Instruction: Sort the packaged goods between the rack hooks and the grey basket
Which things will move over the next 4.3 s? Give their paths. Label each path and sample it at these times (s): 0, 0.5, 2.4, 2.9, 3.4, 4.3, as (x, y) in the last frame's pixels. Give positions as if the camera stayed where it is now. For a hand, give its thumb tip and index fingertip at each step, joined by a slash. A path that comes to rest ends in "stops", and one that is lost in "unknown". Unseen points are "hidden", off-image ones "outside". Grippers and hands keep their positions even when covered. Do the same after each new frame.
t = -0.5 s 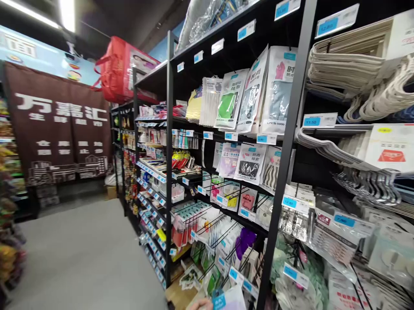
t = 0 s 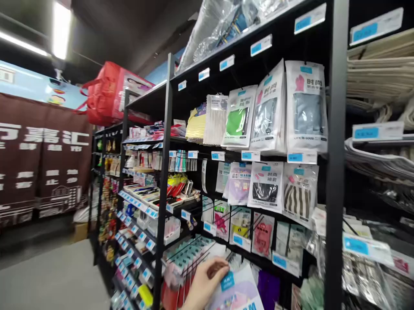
purple WARM hot water bag package: (237, 294) (208, 205) (216, 176) hidden hidden hidden
left hand: (229, 266)/(227, 267) (218, 179)/(221, 176) (249, 174)/(247, 166) unknown

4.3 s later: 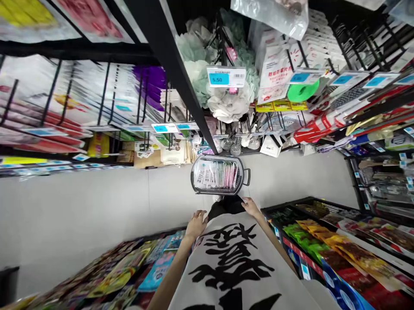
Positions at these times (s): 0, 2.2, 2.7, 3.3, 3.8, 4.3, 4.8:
purple WARM hot water bag package: hidden (199, 194) (192, 213) (191, 222) (197, 221) (204, 216) (173, 237)
left hand: (206, 217)/(207, 212) (194, 214)/(192, 197) (194, 247)/(205, 223) (167, 251)/(180, 244) (171, 259)/(180, 240) (179, 260)/(183, 243) (180, 250)/(170, 236)
right hand: (242, 203)/(241, 198) (202, 223)/(204, 224) (194, 237)/(197, 222) (205, 234)/(208, 229) (212, 237)/(217, 232) (223, 232)/(226, 227) (170, 288)/(169, 259)

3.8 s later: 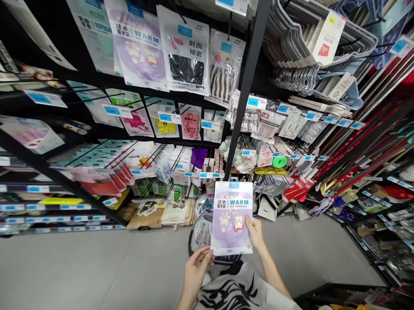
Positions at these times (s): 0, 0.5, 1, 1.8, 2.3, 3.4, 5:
purple WARM hot water bag package: (232, 217) (238, 212) (223, 219) (227, 213) (228, 210) (223, 214) hidden
left hand: (212, 250)/(211, 248) (220, 247)/(216, 245) (219, 241)/(216, 227) (220, 239)/(215, 226) (222, 237)/(217, 225) (217, 238)/(210, 226) unknown
right hand: (246, 216)/(244, 227) (252, 213)/(250, 224) (228, 236)/(222, 229) (237, 222)/(230, 221) (238, 220)/(231, 223) (235, 221)/(227, 225) (237, 233)/(249, 244)

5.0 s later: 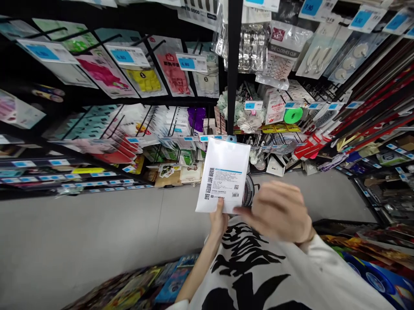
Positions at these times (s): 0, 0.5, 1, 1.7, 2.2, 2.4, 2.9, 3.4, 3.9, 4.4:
purple WARM hot water bag package: hidden hidden (223, 179) (230, 175) (233, 170) (237, 166) (238, 166) (230, 168) (235, 192) (251, 190)

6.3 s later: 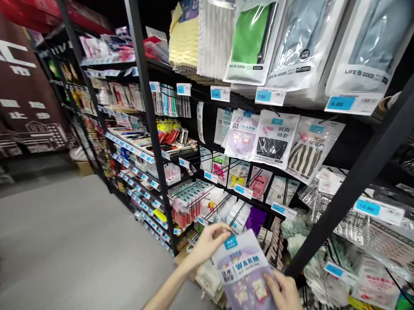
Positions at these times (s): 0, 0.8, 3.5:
purple WARM hot water bag package: (246, 276) (238, 147) hidden
left hand: (230, 233)/(232, 234) (225, 113)/(220, 111) outside
right hand: (263, 275)/(260, 285) (250, 137)/(249, 145) outside

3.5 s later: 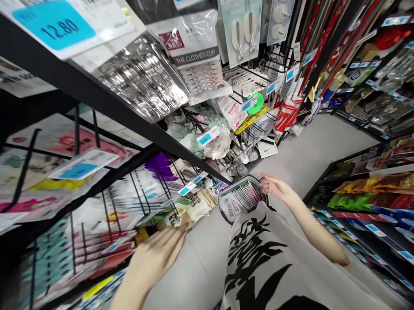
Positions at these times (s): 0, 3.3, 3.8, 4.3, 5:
white packets with grey print: (232, 205) (232, 205) (229, 203) (223, 206) (262, 184)
left hand: (178, 243)/(188, 233) (242, 211)/(240, 211) (233, 209)/(233, 210) (229, 213)/(230, 211) (262, 205)/(253, 194)
right hand: (264, 180)/(261, 178) (276, 220)/(275, 220) (277, 218)/(276, 217) (260, 211)/(264, 213) (268, 187)/(266, 182)

